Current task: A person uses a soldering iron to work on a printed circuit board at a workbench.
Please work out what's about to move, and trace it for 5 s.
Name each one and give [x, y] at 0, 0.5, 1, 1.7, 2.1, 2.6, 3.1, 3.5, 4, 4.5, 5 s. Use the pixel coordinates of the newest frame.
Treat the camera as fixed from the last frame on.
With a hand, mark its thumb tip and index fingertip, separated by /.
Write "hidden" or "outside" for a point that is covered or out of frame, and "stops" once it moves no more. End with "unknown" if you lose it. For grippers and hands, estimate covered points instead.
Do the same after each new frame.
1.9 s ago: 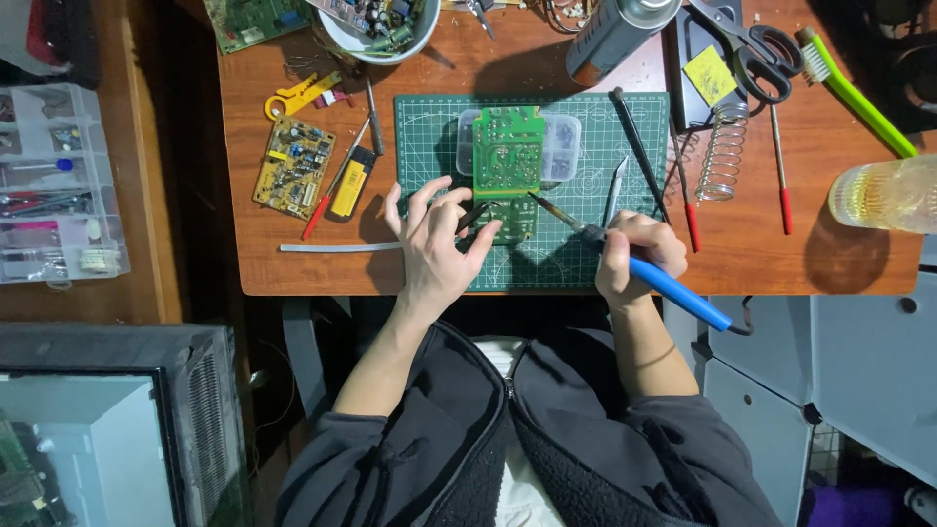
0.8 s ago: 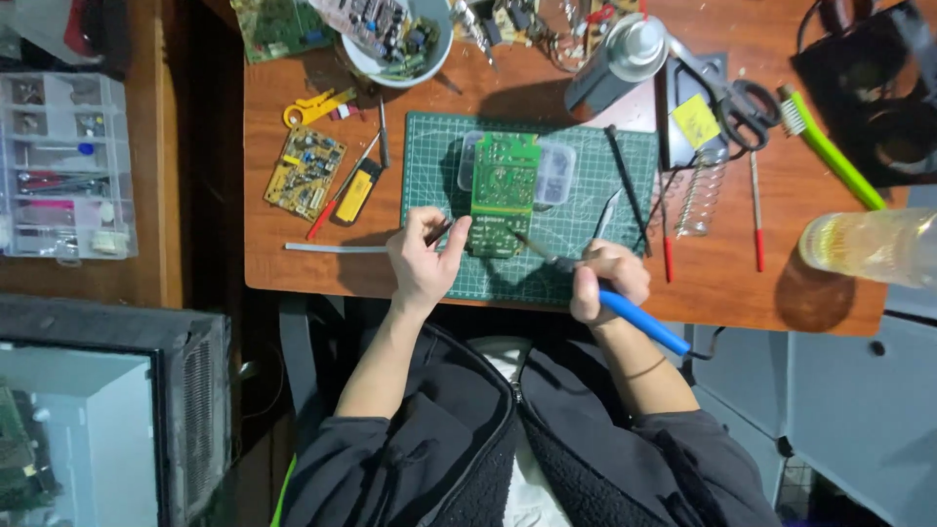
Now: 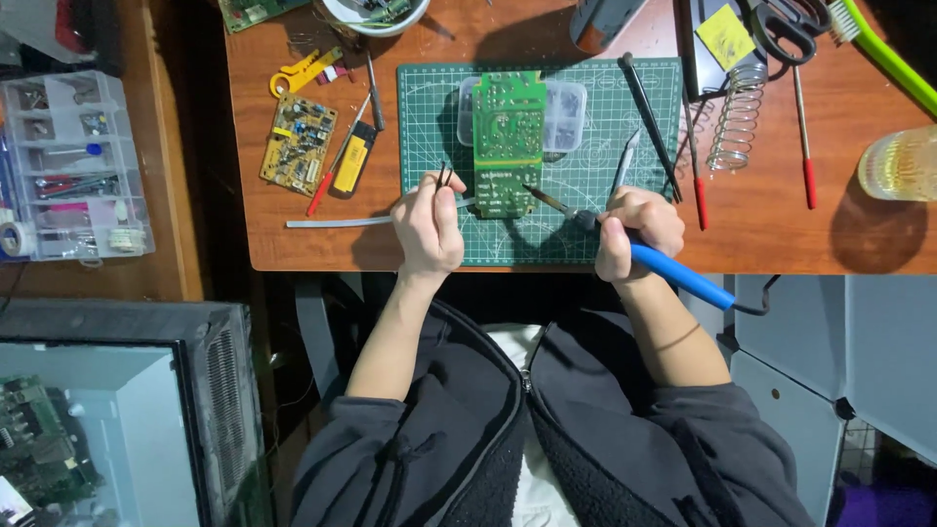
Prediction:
black tweezers: [442, 179] [441, 182] [456, 181] [461, 189] [462, 188] [466, 198] stops
left hand: [443, 186]/[463, 196] [447, 188]/[448, 193] [486, 184]/[467, 177] [494, 188]/[472, 200] [494, 190]/[473, 198] [501, 193]/[471, 207] stops
right hand: [609, 218]/[611, 230] [607, 227]/[605, 236] [612, 227]/[611, 236] [600, 226]/[607, 243] [604, 225]/[608, 242] [597, 222]/[602, 242] stops

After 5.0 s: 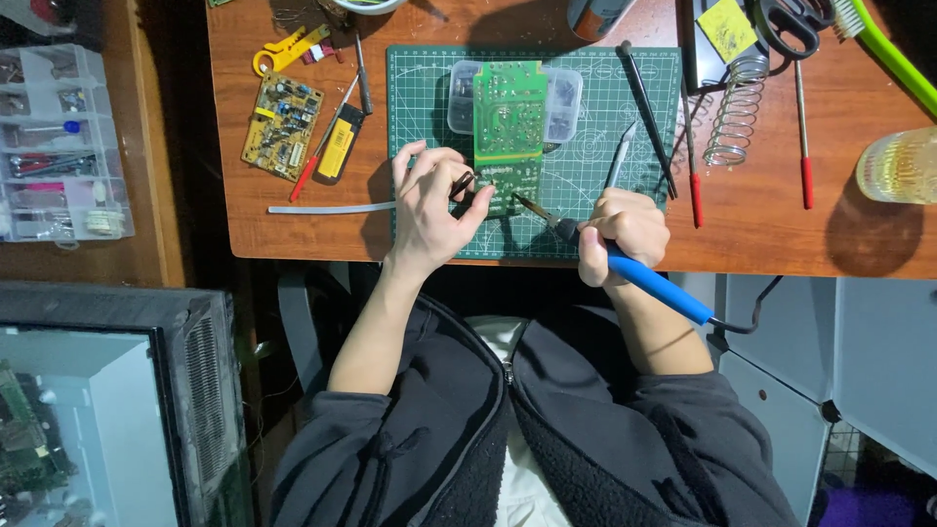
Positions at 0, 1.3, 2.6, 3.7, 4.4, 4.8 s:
blue-handled soldering iron: [615, 261] [636, 257] [600, 260] [611, 257] [623, 258] [620, 260]
black tweezers: [460, 184] [457, 194] [462, 201] [460, 193] [467, 198] [472, 200]
left hand: [492, 184]/[461, 200] [490, 198]/[470, 206] [479, 188]/[462, 217] [483, 188]/[459, 214] [497, 202]/[473, 205] [499, 204]/[468, 217]
right hand: [587, 223]/[592, 243] [613, 223]/[615, 241] [571, 228]/[580, 240] [586, 223]/[590, 233] [603, 217]/[605, 238] [600, 218]/[602, 243]

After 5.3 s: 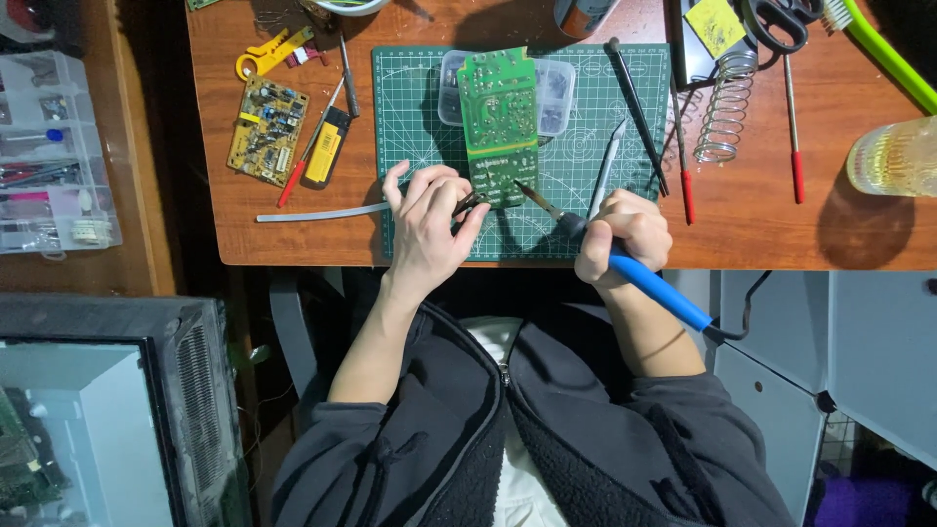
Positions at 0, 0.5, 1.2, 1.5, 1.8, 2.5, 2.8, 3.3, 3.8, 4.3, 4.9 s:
blue-handled soldering iron: [616, 259] [620, 230] [603, 255] [600, 254] [603, 255] [605, 255] [613, 256] [603, 259] [594, 256] [600, 260] [604, 259]
green printed circuit board: [501, 127] [492, 127] [490, 129] [489, 127] [489, 127] [489, 127] [488, 127] [484, 125] stops
right hand: [597, 218]/[595, 238] [580, 205]/[603, 204] [574, 213]/[582, 237] [574, 216]/[581, 239] [576, 216]/[585, 239] [578, 212]/[583, 236] [585, 215]/[589, 238] [573, 219]/[579, 238] [566, 216]/[573, 238] [573, 220]/[579, 242] [578, 218]/[581, 239]

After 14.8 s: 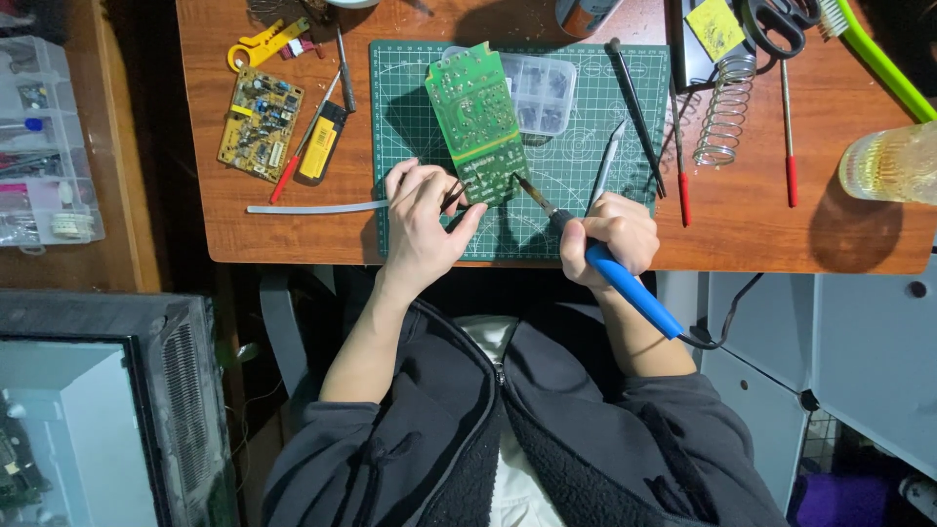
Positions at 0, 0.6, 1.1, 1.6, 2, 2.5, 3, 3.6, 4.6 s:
blue-handled soldering iron: [597, 255] [605, 255] [619, 254] [613, 257] [614, 259] [612, 263] [598, 261] stops
right hand: [573, 217]/[577, 234] [579, 218]/[581, 232] [598, 212]/[599, 229] [589, 215]/[589, 234] [589, 217]/[591, 235] [590, 223]/[591, 239] [572, 222]/[575, 239] [579, 224]/[581, 238] [574, 218]/[579, 232]

